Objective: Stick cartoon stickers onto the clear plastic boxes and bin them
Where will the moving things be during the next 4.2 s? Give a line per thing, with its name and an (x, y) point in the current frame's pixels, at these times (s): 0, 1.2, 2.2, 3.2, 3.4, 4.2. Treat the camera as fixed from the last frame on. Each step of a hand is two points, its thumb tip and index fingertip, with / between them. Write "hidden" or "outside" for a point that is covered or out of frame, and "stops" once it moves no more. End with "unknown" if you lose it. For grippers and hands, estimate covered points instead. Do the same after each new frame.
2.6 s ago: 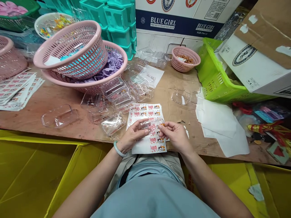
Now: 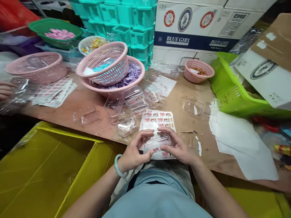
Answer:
cartoon sticker sheet: (159, 144) (164, 143) (162, 145) (161, 140) (166, 140) (166, 142)
clear plastic box: (156, 141) (122, 118) stops
clear plastic box: (193, 107) (193, 107) (193, 107) (193, 107) (193, 107) (168, 130)
cartoon sticker: hidden hidden hidden (166, 126) (171, 127) (188, 101)
left hand: (153, 150)/(153, 134) (149, 141)/(149, 134) (161, 124)/(160, 129) (169, 125)/(170, 126) (171, 126)/(173, 126) (163, 112)/(174, 119)
right hand: (160, 145)/(158, 129) (175, 162)/(167, 150) (161, 127)/(160, 118) (165, 135)/(168, 121) (176, 128)/(175, 124) (183, 132)/(191, 102)

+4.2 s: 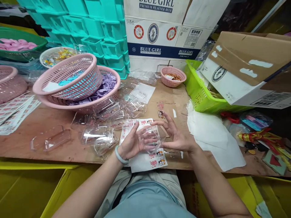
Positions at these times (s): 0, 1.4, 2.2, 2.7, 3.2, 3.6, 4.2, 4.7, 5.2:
cartoon sticker sheet: (146, 154) (146, 154) (146, 154) (146, 154) (146, 154) (143, 148) (138, 143) (139, 140) (139, 141)
clear plastic box: (149, 139) (143, 141) (143, 141) (146, 142) (149, 130) (156, 111) stops
cartoon sticker: (161, 110) (143, 145) (144, 143) (150, 142) hidden hidden hidden hidden hidden
left hand: (140, 123)/(152, 128) (136, 136)/(140, 133) (139, 140)/(140, 133) (141, 143)/(139, 133) (136, 140)/(132, 125) (125, 147)/(125, 140) (145, 159)/(145, 149) (149, 157)/(150, 149) (150, 157)/(152, 149)
right hand: (160, 142)/(163, 111) (145, 142)/(147, 145) (146, 141)/(147, 145) (154, 139)/(164, 128) (153, 132)/(157, 121) (148, 159)/(146, 137) (150, 167)/(149, 151) (157, 156)/(154, 153) (159, 158)/(156, 152)

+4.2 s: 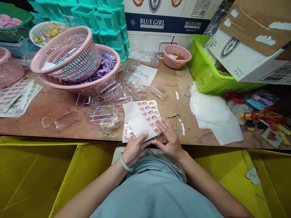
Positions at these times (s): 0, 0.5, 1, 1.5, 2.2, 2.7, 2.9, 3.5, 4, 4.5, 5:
cartoon sticker sheet: (142, 120) (143, 118) (143, 119) (143, 118) (144, 119) (144, 118) (144, 119) (146, 125) (142, 118) stops
clear plastic box: hidden hidden hidden hidden hidden hidden hidden hidden hidden (192, 89) (153, 112)
cartoon sticker: hidden hidden hidden hidden hidden hidden (162, 129) (196, 115) (201, 82) (226, 96) (199, 100)
left hand: (149, 133)/(149, 126) (153, 131)/(154, 126) (154, 131)/(155, 125) (156, 131)/(157, 125) (156, 131)/(157, 125) (156, 131)/(158, 125) (159, 133)/(159, 125) (150, 137)/(145, 129) (173, 112)/(173, 101) (195, 95)/(197, 86) (155, 118)/(155, 112)
right hand: (153, 140)/(153, 126) (160, 131)/(157, 129) (162, 133)/(160, 128) (161, 134)/(161, 126) (164, 132)/(163, 126) (168, 128)/(165, 125) (162, 133)/(162, 127) (207, 112)/(202, 113) (210, 79)/(205, 81) (242, 93)/(236, 94) (167, 111)/(170, 106)

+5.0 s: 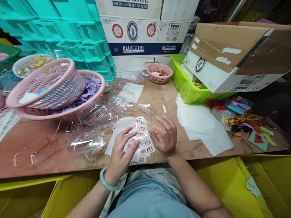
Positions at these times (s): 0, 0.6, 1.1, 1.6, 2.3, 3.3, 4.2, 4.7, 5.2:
clear plastic box: (83, 142) (83, 142) (83, 142) (83, 142) (83, 142) (83, 142) (79, 146) (85, 151) (144, 109)
clear plastic box: (138, 133) (133, 139) (138, 146) (139, 146) (139, 146) (142, 145) (45, 172) (61, 168) (139, 109)
cartoon sticker: (181, 116) (150, 125) (149, 136) (146, 144) (144, 144) (144, 144) hidden hidden hidden
left hand: (139, 140)/(140, 132) (139, 143)/(137, 130) (134, 143)/(137, 136) (135, 147)/(137, 138) (134, 147)/(137, 138) (140, 150)/(139, 137) (31, 176)/(50, 162) (47, 177)/(74, 154) (138, 105)/(140, 102)
right hand: (151, 130)/(152, 126) (154, 125)/(151, 125) (146, 137)/(148, 138) (143, 147)/(145, 146) (140, 147)/(142, 147) (151, 139)/(156, 129) (89, 162)/(92, 131) (97, 150)/(106, 128) (149, 106)/(152, 98)

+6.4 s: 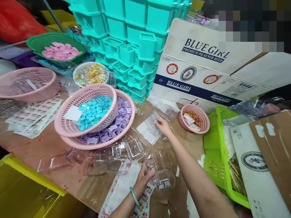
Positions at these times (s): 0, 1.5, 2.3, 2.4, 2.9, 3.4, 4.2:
clear plastic box: (151, 170) outside (149, 205) (148, 201) (146, 198) (148, 194) (151, 179)
clear plastic box: (154, 120) (196, 182) (173, 150) (171, 148) (180, 159) (180, 147) (186, 143)
left hand: (154, 169)/(154, 159) outside (137, 210)/(144, 196) (139, 206)/(144, 191) (139, 205)/(145, 190) (143, 198)/(148, 180) (146, 180)/(150, 166)
right hand: (153, 122)/(154, 123) (186, 179)/(186, 184) (173, 148)/(173, 142) (172, 148)/(170, 142) (182, 162)/(177, 157) (185, 187)/(185, 170) (185, 142)/(181, 138)

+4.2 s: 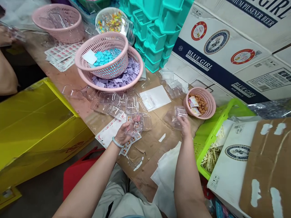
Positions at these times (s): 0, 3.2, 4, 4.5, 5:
clear plastic box: (135, 124) (59, 149) hidden hidden hidden
left hand: (130, 121)/(138, 118) (45, 150)/(55, 149) unknown
right hand: (177, 116)/(175, 113) (65, 146)/(70, 147) (17, 135)/(24, 134) (74, 122)/(78, 114) (138, 107)/(153, 99)

